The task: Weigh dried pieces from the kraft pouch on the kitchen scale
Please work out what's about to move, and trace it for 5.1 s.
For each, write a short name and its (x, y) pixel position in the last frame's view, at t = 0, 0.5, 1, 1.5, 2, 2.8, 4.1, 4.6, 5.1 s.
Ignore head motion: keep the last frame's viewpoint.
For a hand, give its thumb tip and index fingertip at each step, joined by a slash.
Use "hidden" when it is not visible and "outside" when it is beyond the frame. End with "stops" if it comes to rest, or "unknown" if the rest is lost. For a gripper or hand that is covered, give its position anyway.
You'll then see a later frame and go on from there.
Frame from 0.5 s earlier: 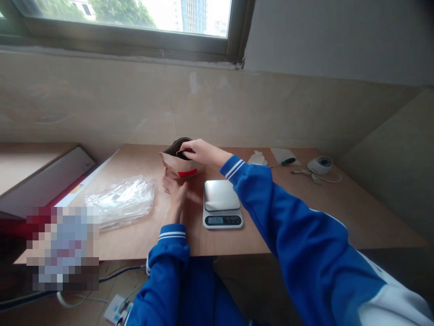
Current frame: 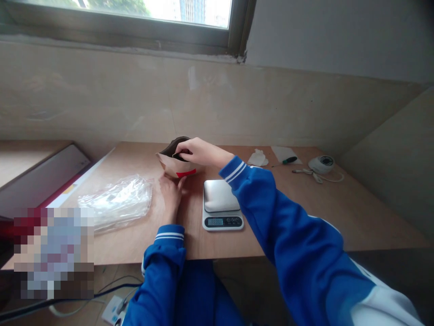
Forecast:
small dark dried piece: hidden (205, 152) (254, 206) (230, 189) (224, 191) (224, 191) (224, 191) (224, 191) hidden
right hand: (182, 155)/(175, 157) (210, 153)/(201, 149) (258, 202)/(256, 199) (233, 186)/(231, 187) (201, 160)/(187, 165) (178, 168)/(184, 172) (218, 159)/(211, 160) (192, 165)/(191, 163) (191, 164)/(189, 165)

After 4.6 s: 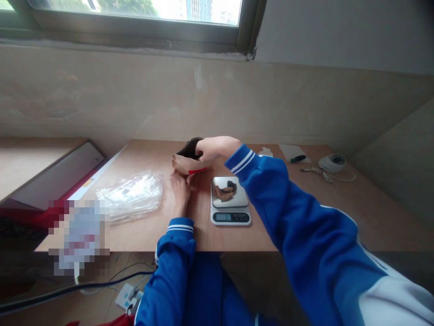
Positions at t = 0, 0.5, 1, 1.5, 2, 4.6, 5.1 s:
right hand: (201, 161)/(200, 160) (200, 160)/(198, 161) (201, 159)/(196, 161) (203, 162)/(200, 163) (206, 161)/(200, 161) (209, 167)/(205, 168) (228, 147)/(227, 143)

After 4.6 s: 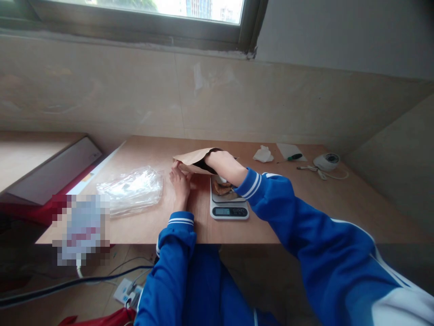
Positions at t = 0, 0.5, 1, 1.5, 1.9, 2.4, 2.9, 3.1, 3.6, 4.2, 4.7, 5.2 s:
kraft paper pouch with red label: (194, 161) (195, 153) stops
curled brown dried piece: hidden (223, 136) (219, 177) stops
clear plastic zip bag: hidden hidden hidden hidden hidden hidden (137, 188) (141, 183) (212, 237) (207, 241) (191, 225) (197, 226)
left hand: (187, 173)/(180, 162) (189, 169)/(176, 163) (190, 167)/(176, 164) (191, 168)/(176, 164) (191, 168)/(177, 164) (184, 176)/(172, 164) (149, 185)/(149, 183) (152, 191)/(150, 184) (210, 259)/(222, 246) (203, 262)/(203, 245) (176, 242)/(172, 230) (189, 239)/(188, 220)
right hand: (210, 163)/(206, 163) (229, 142)/(228, 138) (223, 174)/(221, 174) (256, 180)/(254, 181) (261, 186)/(260, 185) (261, 186)/(260, 186) (263, 189)/(261, 187) (268, 190)/(264, 189) (231, 229)/(227, 221) (216, 252)/(218, 250) (219, 233)/(226, 221) (203, 227)/(196, 224)

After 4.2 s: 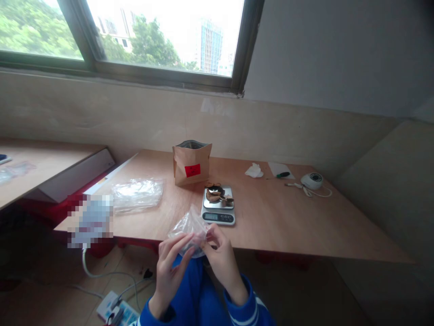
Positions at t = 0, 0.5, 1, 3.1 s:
clear plastic zip bag: (191, 230) (181, 219) (185, 219) hidden
left hand: (186, 248)/(187, 234) (167, 231)/(165, 224) (177, 229)/(178, 213) unknown
right hand: (196, 236)/(199, 238) (202, 226)/(209, 219) (189, 217)/(185, 217) (230, 201)/(228, 198)

